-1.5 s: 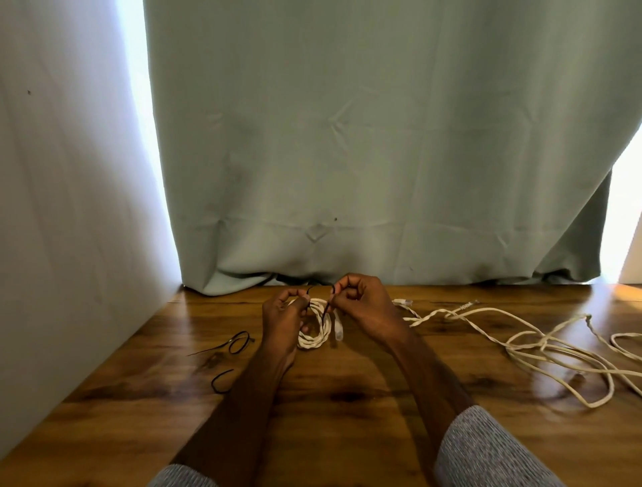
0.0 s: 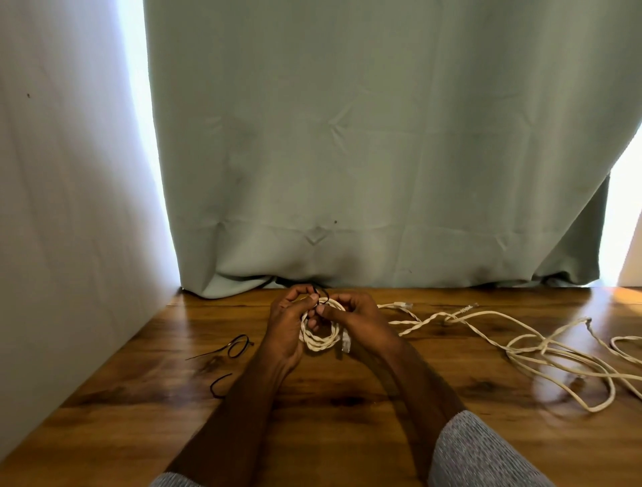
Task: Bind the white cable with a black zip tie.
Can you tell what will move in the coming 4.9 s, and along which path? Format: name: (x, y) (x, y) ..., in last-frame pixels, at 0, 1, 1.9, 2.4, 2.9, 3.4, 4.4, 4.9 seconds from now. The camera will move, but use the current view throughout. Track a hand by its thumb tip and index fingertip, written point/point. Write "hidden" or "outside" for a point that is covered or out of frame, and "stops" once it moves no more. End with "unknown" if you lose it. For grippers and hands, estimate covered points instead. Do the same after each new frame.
coiled white cable: (322, 327) (345, 341) (327, 333) (316, 332) (315, 334) (319, 334) (327, 334) (328, 332)
black zip tie: (321, 294) (354, 299) (319, 301) (311, 307) (311, 301) (316, 300) (329, 303) (326, 307)
left hand: (317, 296)/(317, 294) (341, 313)/(346, 309) (317, 306)/(321, 306) (306, 305)/(313, 300) (306, 304)/(311, 300) (311, 304)/(317, 303) (324, 305)/(330, 302) (321, 305)/(329, 303)
right hand: (318, 310)/(314, 308) (362, 279)/(363, 278) (317, 291)/(316, 285) (319, 295)/(319, 304) (322, 305)/(317, 309) (321, 308)/(320, 302) (326, 317)/(314, 311) (330, 325)/(317, 319)

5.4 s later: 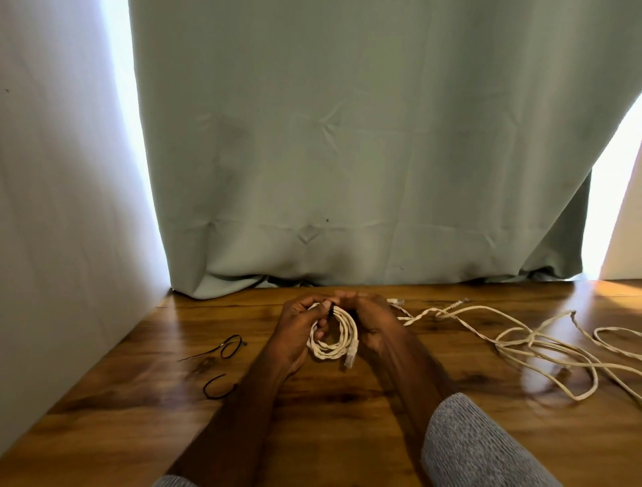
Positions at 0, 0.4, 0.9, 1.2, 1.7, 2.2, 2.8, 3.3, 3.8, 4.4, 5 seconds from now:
coiled white cable: (333, 333) (335, 333) (339, 340) (329, 333) (311, 337) (313, 330) (309, 329) (320, 330) (323, 339) stops
black zip tie: (331, 306) (341, 297) (343, 300) (328, 299) (309, 305) (315, 301) (308, 297) (318, 302) (321, 311) (319, 313) (319, 317)
left hand: (328, 306)/(338, 304) (330, 305)/(340, 306) (335, 310)/(341, 316) (322, 305)/(330, 312) (306, 299)/(316, 305) (307, 299)/(315, 306) (304, 299)/(314, 302) (313, 301)/(321, 305) (317, 311)/(323, 316) (313, 313)/(320, 312) (314, 315)/(319, 322)
right hand: (335, 308)/(330, 299) (344, 289)/(344, 288) (346, 279)/(346, 278) (326, 286)/(325, 282) (304, 323)/(301, 314) (315, 309)/(319, 301) (305, 306)/(306, 298) (325, 291)/(318, 281) (324, 295)/(317, 280) (328, 308)/(322, 305) (326, 312)/(323, 310)

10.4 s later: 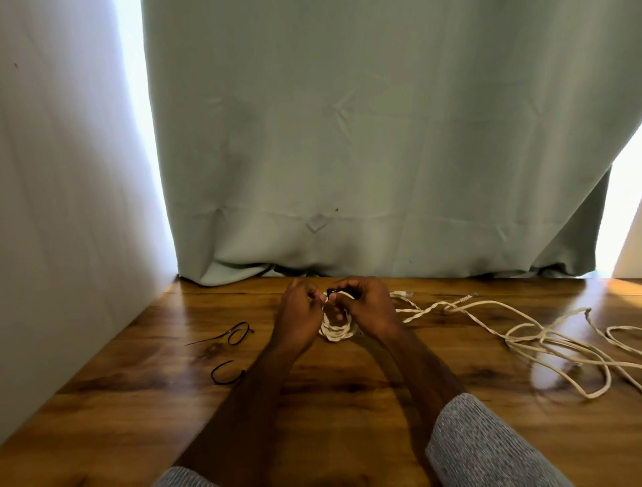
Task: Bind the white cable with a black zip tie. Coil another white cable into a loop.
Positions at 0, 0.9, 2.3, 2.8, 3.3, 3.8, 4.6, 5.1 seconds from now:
coiled white cable: (338, 320) (283, 323) (149, 394) stops
black zip tie: (329, 293) (272, 296) (165, 372) stops
long twisted white cable: (436, 304) (436, 304) (403, 316) (388, 308) (388, 297) (374, 286) (424, 323) (401, 279)
left hand: (319, 295)/(321, 298) (240, 294)/(246, 312) (377, 318)/(379, 326) (373, 309)/(359, 303) (359, 296)/(353, 297) (343, 286)/(344, 286) (394, 316)/(389, 324) (356, 274)/(366, 274)
right hand: (334, 295)/(329, 290) (285, 297)/(289, 292) (416, 314)/(416, 310) (400, 314)/(397, 301) (404, 317)/(402, 310) (418, 307)/(412, 303) (449, 318)/(456, 293) (378, 311)/(381, 312)

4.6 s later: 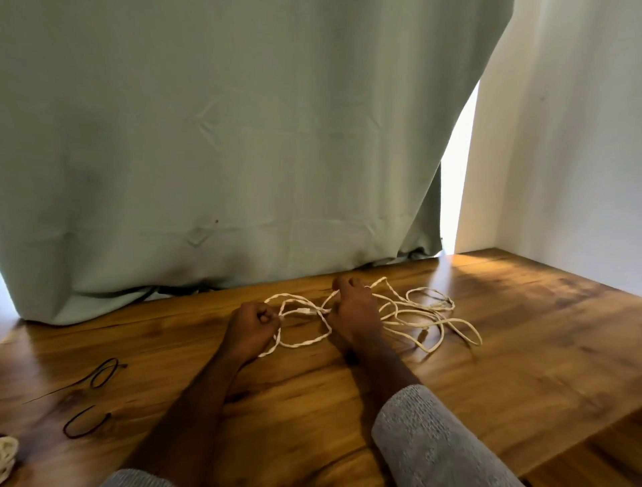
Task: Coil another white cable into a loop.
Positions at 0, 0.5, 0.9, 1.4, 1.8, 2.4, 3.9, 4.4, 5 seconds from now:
long twisted white cable: (299, 319) (270, 284) (229, 303) (242, 292) (257, 293) (252, 326) (264, 264) (235, 307) (239, 310)
left hand: (281, 317)/(277, 326) (239, 284)/(248, 282) (196, 281)/(204, 283) (223, 290)/(229, 285) (218, 287)/(200, 288) (241, 262)/(265, 273) (238, 291)/(236, 323) (234, 294)/(233, 317) (220, 279)/(249, 306)
right hand: (328, 309)/(332, 286) (258, 317)/(265, 316) (291, 326)/(288, 322) (263, 278)/(274, 290) (275, 274)/(273, 283) (259, 282)/(249, 258) (242, 299)/(240, 297) (246, 283)/(245, 297) (249, 287)/(236, 285)

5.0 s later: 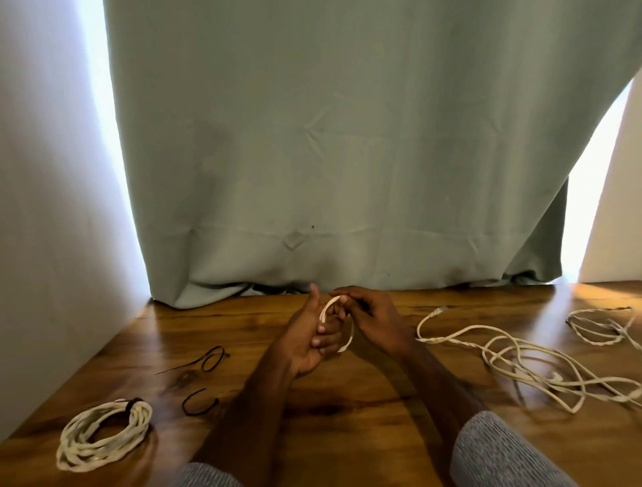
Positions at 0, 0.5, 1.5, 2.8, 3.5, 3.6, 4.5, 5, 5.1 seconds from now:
long twisted white cable: (337, 319) (335, 311) (327, 311) (320, 294) (319, 302) (319, 303) (329, 301) stops
left hand: (317, 284)/(345, 316) (326, 286)/(345, 299) (338, 303)/(333, 324) (314, 291)/(321, 308) (320, 298)/(326, 317) (324, 298)/(328, 318) (324, 286)/(324, 309) (313, 275)/(333, 291) (311, 274)/(333, 289)
right hand: (345, 296)/(332, 292) (345, 298)/(333, 306) (350, 316)/(352, 307) (386, 315)/(362, 301) (362, 297)/(342, 275) (356, 287)/(333, 264) (335, 293)/(327, 298) (339, 280)/(328, 298) (339, 279)/(326, 295)

